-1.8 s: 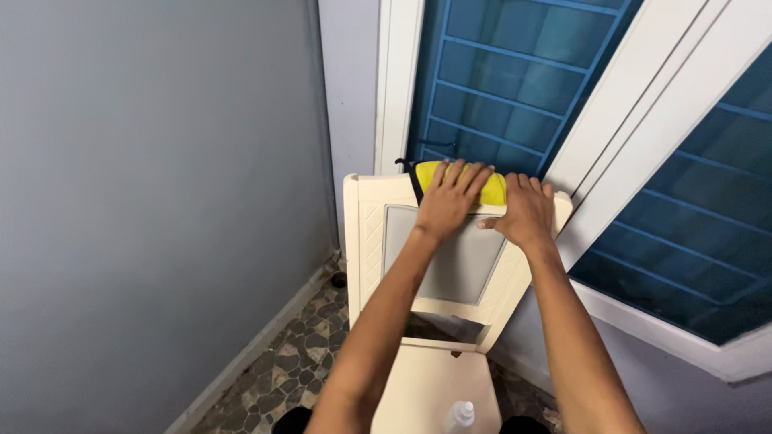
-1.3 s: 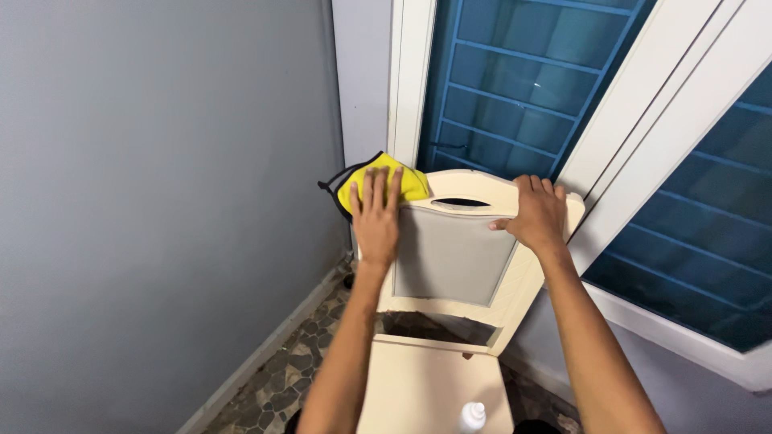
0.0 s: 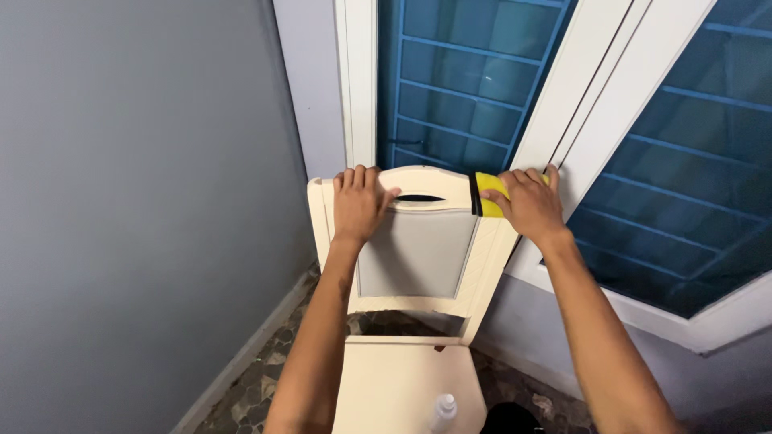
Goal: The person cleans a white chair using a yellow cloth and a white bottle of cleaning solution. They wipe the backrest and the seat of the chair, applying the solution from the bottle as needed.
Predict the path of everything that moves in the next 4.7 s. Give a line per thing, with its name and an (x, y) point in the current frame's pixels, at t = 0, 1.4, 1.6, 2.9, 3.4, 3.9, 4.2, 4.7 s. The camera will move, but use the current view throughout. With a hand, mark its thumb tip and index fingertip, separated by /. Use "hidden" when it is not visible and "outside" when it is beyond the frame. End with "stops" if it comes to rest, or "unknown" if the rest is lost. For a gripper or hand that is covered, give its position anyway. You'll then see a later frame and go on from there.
yellow cloth with black trim: (507, 193) (480, 190) (464, 193) (491, 214) (504, 223) (496, 265) (501, 215) (488, 275)
left hand: (395, 193)/(375, 171) (386, 227)/(376, 168) (387, 227)/(377, 168) (385, 227)/(376, 166) (403, 236)/(416, 201) (428, 246)/(423, 193) stops
right hand: (483, 193)/(502, 181) (455, 210)/(461, 179) (431, 213)/(428, 187) (475, 231)/(469, 207) (505, 238)/(482, 217) (500, 271)/(473, 257) (498, 219)/(486, 202) (498, 289)/(468, 265)

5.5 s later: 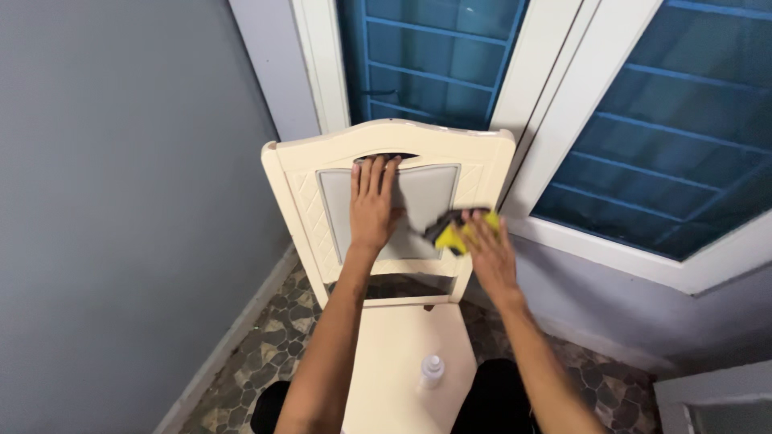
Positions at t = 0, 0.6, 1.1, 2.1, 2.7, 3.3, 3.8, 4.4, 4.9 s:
yellow cloth with black trim: (463, 230) (462, 258) (465, 178) (440, 239) (353, 178) (317, 178) (320, 179) (352, 227) (340, 236)
left hand: (402, 213)/(396, 157) (402, 212)/(396, 157) (401, 213)/(394, 159) (397, 215)/(391, 160) (364, 211)/(355, 184) (341, 172)/(316, 133) (315, 182)/(303, 166) (330, 208)/(337, 214) (336, 214)/(332, 210)
right hand: (482, 244)/(454, 222) (468, 273)/(450, 250) (467, 191)/(456, 167) (445, 254)/(431, 230) (362, 199)/(351, 171) (398, 166)/(400, 125) (346, 192)/(358, 162) (347, 216)/(341, 203) (335, 203)/(343, 188)

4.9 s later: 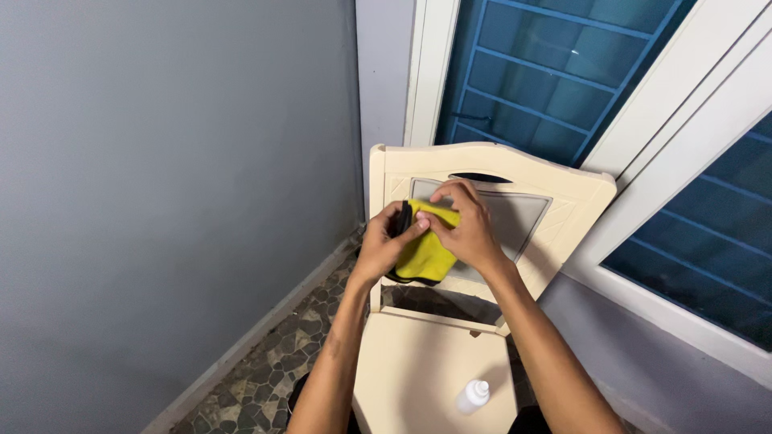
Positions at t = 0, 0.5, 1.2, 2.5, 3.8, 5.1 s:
yellow cloth with black trim: (422, 244) (398, 182) (398, 170) (396, 187) (392, 257) (394, 239)
left hand: (423, 222)/(419, 218) (410, 163)/(413, 144) (429, 156)/(410, 143) (426, 194)/(406, 160) (401, 251)/(371, 243) (406, 234)/(363, 225)
right hand: (427, 212)/(437, 199) (448, 190)/(464, 152) (457, 217)/(482, 141) (456, 214)/(484, 142) (465, 242)/(482, 183) (465, 241)/(480, 182)

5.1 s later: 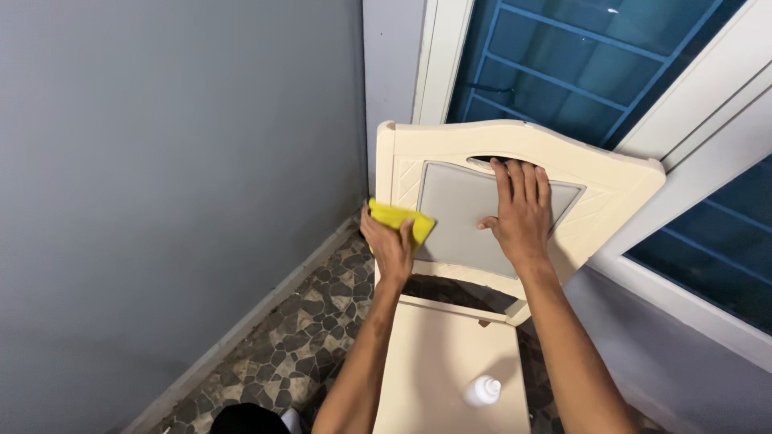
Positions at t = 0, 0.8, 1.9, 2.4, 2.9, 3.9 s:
yellow cloth with black trim: (399, 223) (400, 197) (395, 261) (399, 244) (394, 254) (415, 275)
left hand: (412, 218)/(366, 207) (400, 195)/(388, 191) (393, 254)/(374, 251) (403, 243)/(364, 225) (392, 258)/(387, 270) (399, 239)/(381, 218)
right hand: (477, 227)/(497, 163) (478, 225)/(499, 162) (510, 282)/(520, 245) (462, 295)/(458, 282) (394, 261)/(404, 251) (379, 293)/(407, 265)

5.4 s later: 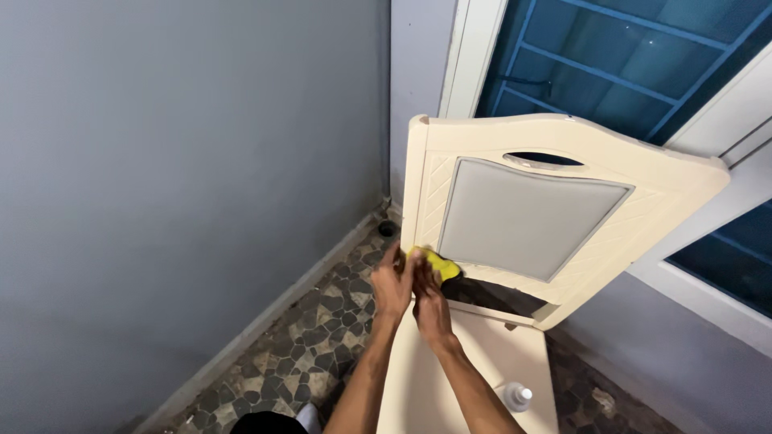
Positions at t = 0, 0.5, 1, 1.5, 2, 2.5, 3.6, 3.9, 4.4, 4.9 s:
yellow cloth with black trim: (432, 266) (435, 272) (454, 281) (427, 272) (427, 274) (467, 279) (529, 301) (604, 254) (621, 252) (652, 221)
left hand: (413, 255)/(398, 243) (407, 274)/(392, 264) (419, 281)/(418, 272) (404, 272)/(403, 270) (401, 274)/(393, 273) (430, 284)/(429, 276) (467, 302)/(468, 278) (493, 283)/(498, 261) (545, 235)/(563, 186) (544, 220)/(550, 164)
right hand: (422, 297)/(413, 268) (413, 284)/(422, 265) (439, 282)/(460, 271) (414, 279)/(422, 256) (427, 298)/(411, 263) (458, 296)/(465, 268) (519, 328)/(528, 288) (574, 280)/(595, 244) (596, 275)/(615, 242) (617, 242)/(638, 211)

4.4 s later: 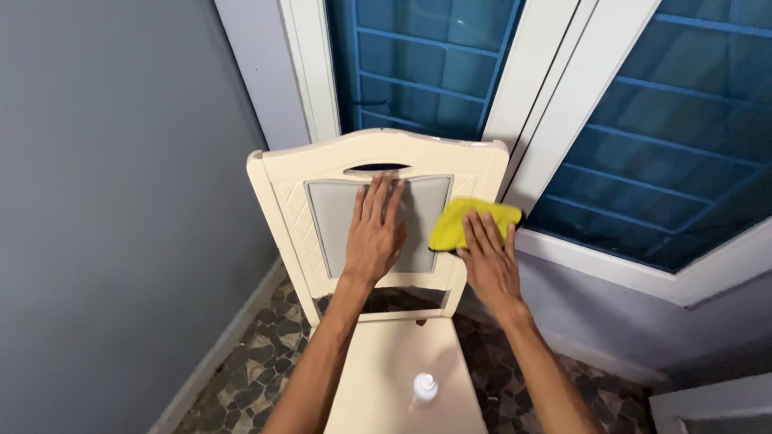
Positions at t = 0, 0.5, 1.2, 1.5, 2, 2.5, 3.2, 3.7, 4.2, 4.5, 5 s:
yellow cloth with black trim: (474, 225) (483, 195) (479, 195) (471, 235) (472, 198) (482, 191) (489, 205) (480, 205) (472, 226) (471, 186) (471, 180)
left hand: (401, 227)/(398, 182) (403, 214)/(389, 167) (405, 216)/(389, 169) (406, 215)/(389, 169) (403, 214)/(387, 168) (402, 216)/(387, 170) (403, 214)/(385, 166) (403, 216)/(383, 169) (404, 215)/(384, 169) (401, 214)/(381, 167) (400, 212)/(381, 164)
right hand: (462, 250)/(467, 218) (465, 218)/(471, 189) (458, 212)/(467, 188) (464, 250)/(455, 235) (458, 213)/(450, 198) (475, 209)/(465, 195) (486, 229)/(478, 204) (482, 227)/(466, 212) (485, 240)/(456, 229) (443, 216)/(444, 179) (450, 210)/(449, 174)

